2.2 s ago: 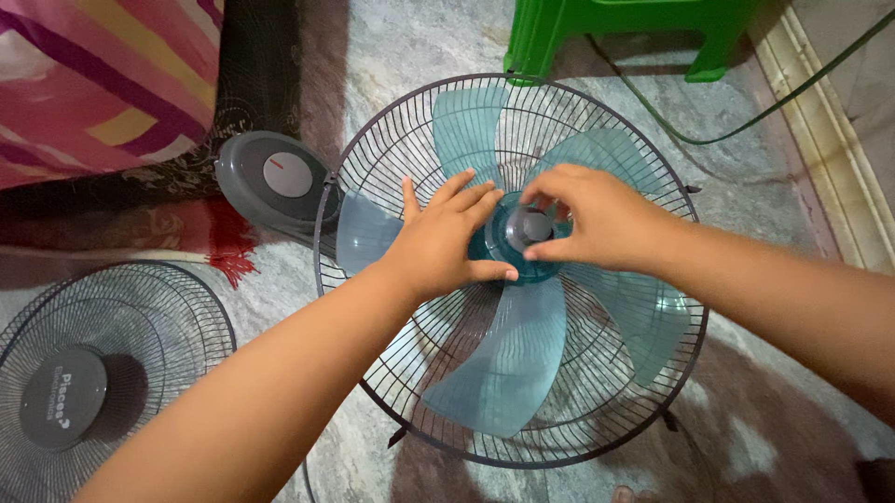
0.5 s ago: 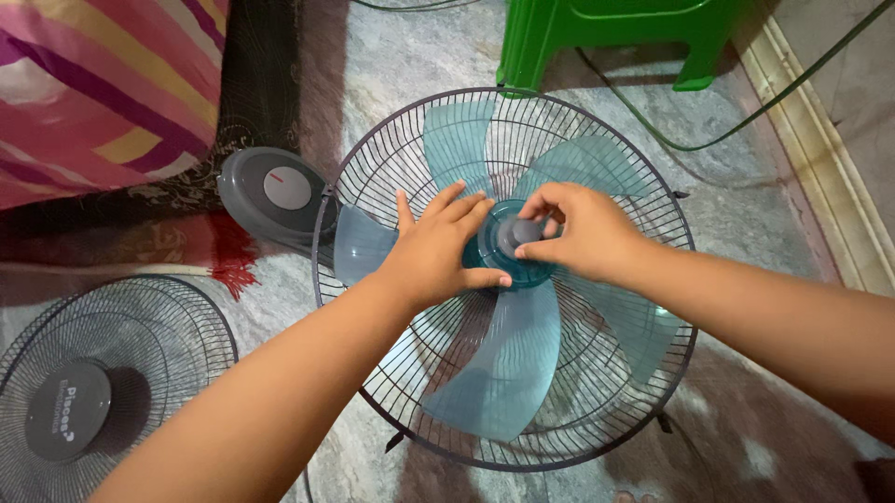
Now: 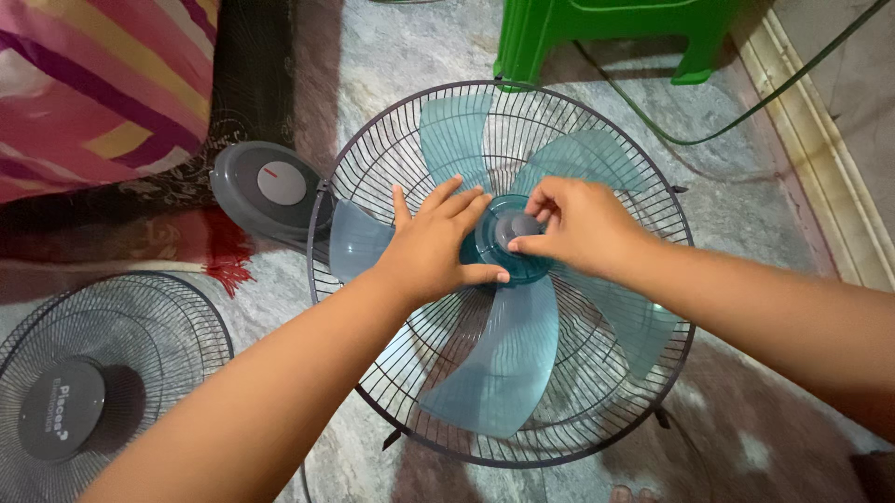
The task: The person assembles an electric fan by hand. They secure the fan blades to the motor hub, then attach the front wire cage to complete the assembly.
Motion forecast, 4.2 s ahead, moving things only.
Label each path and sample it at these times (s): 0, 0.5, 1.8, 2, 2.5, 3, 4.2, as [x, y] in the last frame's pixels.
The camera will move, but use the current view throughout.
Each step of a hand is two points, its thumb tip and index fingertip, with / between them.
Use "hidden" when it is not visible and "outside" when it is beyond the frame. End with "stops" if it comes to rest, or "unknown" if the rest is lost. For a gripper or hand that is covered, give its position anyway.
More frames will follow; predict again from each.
right hand: [517, 252]/[535, 218] [517, 255]/[530, 214] [528, 261]/[517, 219] [520, 250]/[543, 224] [523, 257]/[526, 209] [535, 259]/[513, 224] [534, 257]/[517, 225]

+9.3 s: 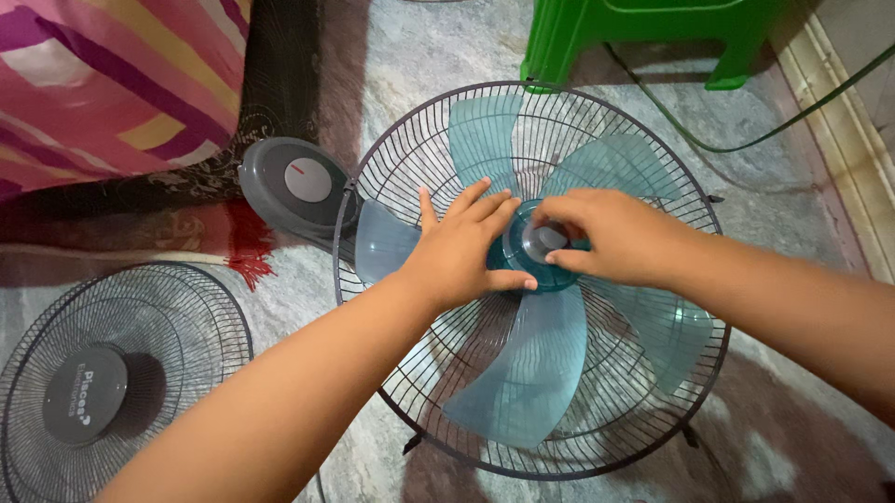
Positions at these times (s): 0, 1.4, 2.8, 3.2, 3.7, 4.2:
right hand: [553, 266]/[536, 230] [557, 266]/[544, 232] [537, 247]/[548, 216] [551, 260]/[547, 235] [533, 245]/[554, 211] [554, 266]/[559, 241]

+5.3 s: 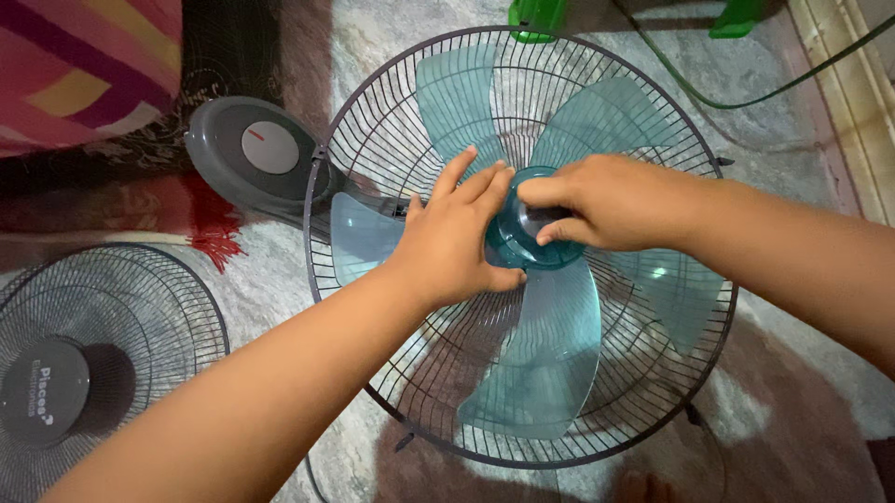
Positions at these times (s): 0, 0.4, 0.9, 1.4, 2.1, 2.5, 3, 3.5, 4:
translucent blue fan blades: [538, 222] [539, 222] [537, 216] [540, 220] [540, 220] [539, 214] [543, 210] [547, 210] [544, 204]
left hand: [512, 290]/[509, 173] [513, 282]/[507, 169] [515, 279]/[505, 168] [513, 285]/[507, 171] [515, 278]/[506, 169] [520, 274]/[503, 163] [524, 275]/[512, 161] [518, 277]/[521, 163] [528, 271]/[508, 160]
right hand: [545, 247]/[543, 210] [528, 233]/[543, 196] [520, 214]/[553, 186] [540, 238]/[550, 205] [536, 236]/[554, 187] [519, 210]/[575, 200] [536, 220]/[575, 193] [541, 227]/[570, 193] [527, 198]/[579, 193]

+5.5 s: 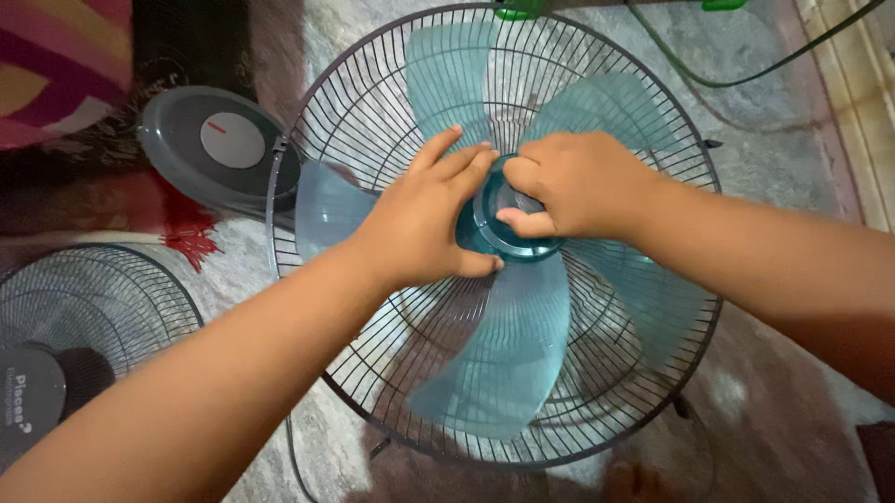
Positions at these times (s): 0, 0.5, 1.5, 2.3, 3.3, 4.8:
gray blade locking knob: [519, 203] [505, 197] [473, 244] stops
translucent blue fan blades: [515, 214] [500, 209] [486, 219] [459, 261] stops
left hand: [488, 270]/[493, 152] [490, 279]/[460, 154] [468, 288]/[437, 165] [420, 301]/[369, 175] [276, 351]/[191, 230] [78, 459]/outside
right hand: [508, 220]/[532, 186] [525, 235]/[537, 182] [540, 248]/[547, 192] [460, 285]/[453, 201] [282, 363]/[243, 277] [68, 469]/[18, 395]

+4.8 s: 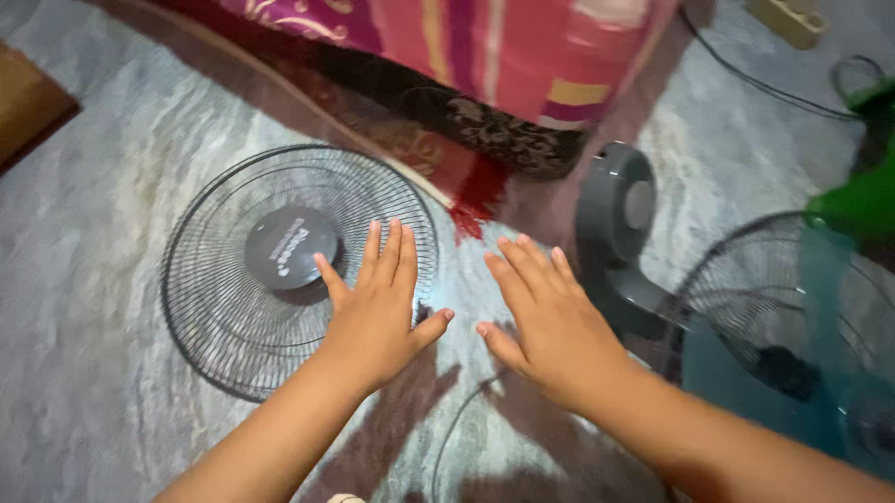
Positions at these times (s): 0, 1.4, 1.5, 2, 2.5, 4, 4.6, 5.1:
front wire cage with gray logo disc: [292, 249] [299, 266] [297, 266] [307, 271] [304, 273] [280, 256] [328, 269] [470, 303]
left hand: [448, 317]/[407, 229] [193, 256]/[161, 247] [189, 258]/[169, 256] [178, 259]/[176, 273] [189, 256]/[175, 276] [114, 230]/[101, 231] [109, 218]/[86, 214] [214, 235]/[202, 229]
right hand: [482, 329]/[491, 257] [399, 298]/[417, 261] [400, 291]/[427, 257] [426, 299]/[452, 290] [422, 297]/[448, 282] [454, 296]/[498, 251] [553, 347]/[594, 289] [712, 397]/[754, 340]

